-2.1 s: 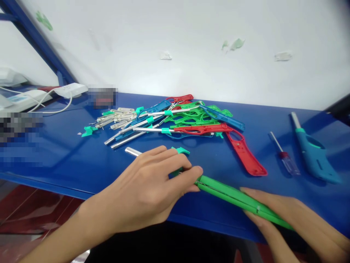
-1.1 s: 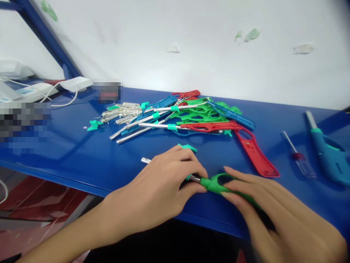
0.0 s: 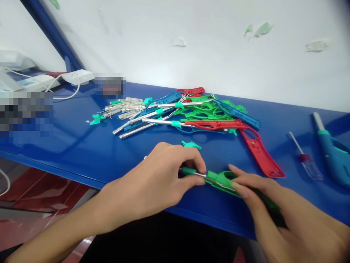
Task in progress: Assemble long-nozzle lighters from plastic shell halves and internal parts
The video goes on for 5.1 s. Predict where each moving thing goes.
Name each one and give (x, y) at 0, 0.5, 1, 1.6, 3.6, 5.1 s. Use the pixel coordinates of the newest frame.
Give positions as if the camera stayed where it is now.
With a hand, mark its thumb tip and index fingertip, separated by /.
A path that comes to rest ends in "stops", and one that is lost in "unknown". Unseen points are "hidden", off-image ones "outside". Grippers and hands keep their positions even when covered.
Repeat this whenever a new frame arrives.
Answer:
green long-nozzle lighter: (220, 181) (219, 178) (219, 171) (219, 168) (221, 171) (218, 175)
left hand: (202, 178)/(205, 177) (203, 173)/(206, 175) (204, 169)/(206, 170) (207, 168)/(207, 166) (198, 163)/(214, 161) (202, 172)/(211, 171)
right hand: (243, 188)/(237, 176) (235, 190)/(225, 173) (247, 175)/(238, 174) (240, 162)/(234, 163) (243, 174)/(234, 170) (227, 184)/(223, 172)

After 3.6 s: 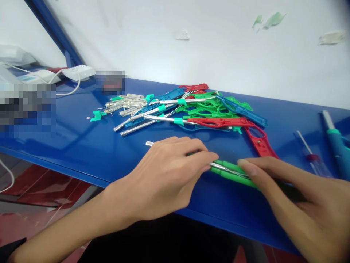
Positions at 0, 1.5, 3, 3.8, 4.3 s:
green long-nozzle lighter: (225, 170) (222, 174) (221, 171) (222, 160) (225, 161)
left hand: (202, 161)/(218, 160) (206, 170)/(215, 170) (218, 174)/(221, 164) (207, 160)/(223, 155) (206, 158)/(223, 156)
right hand: (249, 174)/(239, 169) (232, 184)/(227, 171) (265, 197)/(257, 180) (283, 211)/(298, 203) (295, 217)/(313, 202)

